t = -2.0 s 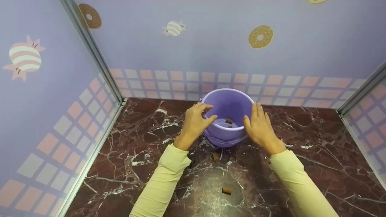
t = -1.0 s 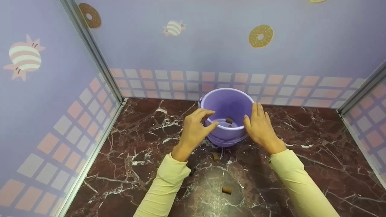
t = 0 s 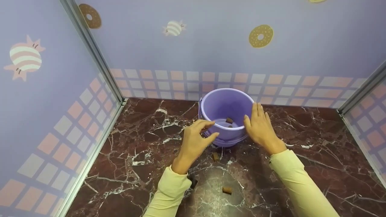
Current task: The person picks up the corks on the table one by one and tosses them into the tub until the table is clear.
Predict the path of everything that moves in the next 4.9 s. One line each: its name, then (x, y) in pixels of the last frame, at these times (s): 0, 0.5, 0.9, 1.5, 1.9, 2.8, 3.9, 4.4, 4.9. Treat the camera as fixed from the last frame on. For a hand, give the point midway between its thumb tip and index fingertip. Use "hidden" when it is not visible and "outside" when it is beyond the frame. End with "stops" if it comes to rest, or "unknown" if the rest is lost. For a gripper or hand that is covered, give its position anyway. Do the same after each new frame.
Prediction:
left hand: (214, 126) (214, 133) (217, 139) (217, 145) (218, 149) (221, 157) (225, 168) (225, 172) (225, 174)

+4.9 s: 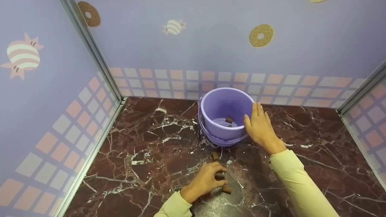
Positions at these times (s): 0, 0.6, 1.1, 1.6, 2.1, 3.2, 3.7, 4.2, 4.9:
left hand: (225, 174) (227, 180) (228, 182) (228, 183) stops

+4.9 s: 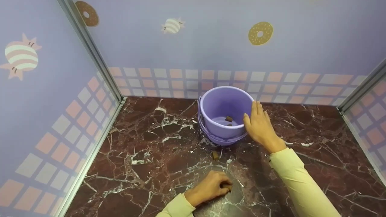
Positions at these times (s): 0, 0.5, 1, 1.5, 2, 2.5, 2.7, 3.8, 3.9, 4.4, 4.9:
small brown cork: (227, 187) (227, 185) (226, 183) (224, 179) (223, 174) (223, 174) (223, 174) (222, 174) (222, 174) (222, 174) (222, 171)
left hand: (228, 184) (227, 182) (227, 180) (226, 175) (224, 171) (224, 171) (224, 172) (223, 172) (223, 172) (223, 170) (223, 168)

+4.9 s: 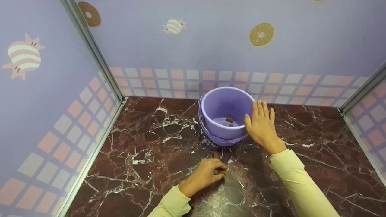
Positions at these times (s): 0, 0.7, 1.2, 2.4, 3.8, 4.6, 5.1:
small brown cork: (223, 172) (222, 151) (221, 141) (219, 126) (222, 115) (220, 112) (220, 112)
left hand: (224, 169) (222, 148) (222, 138) (220, 123) (222, 113) (219, 109) (219, 109)

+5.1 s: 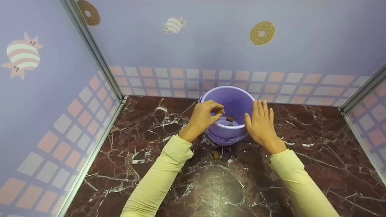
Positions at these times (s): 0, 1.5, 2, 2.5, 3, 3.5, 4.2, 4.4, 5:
left hand: (219, 109) (219, 111) (217, 112) (216, 114) (214, 116) (213, 120) (212, 125) (212, 126) (210, 132)

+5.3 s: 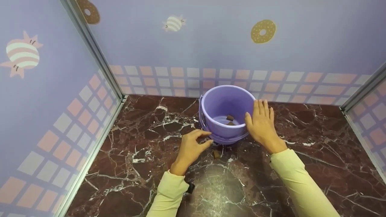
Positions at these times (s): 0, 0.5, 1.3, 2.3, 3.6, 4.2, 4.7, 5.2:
left hand: (209, 135) (209, 140) (211, 145) (213, 149) stops

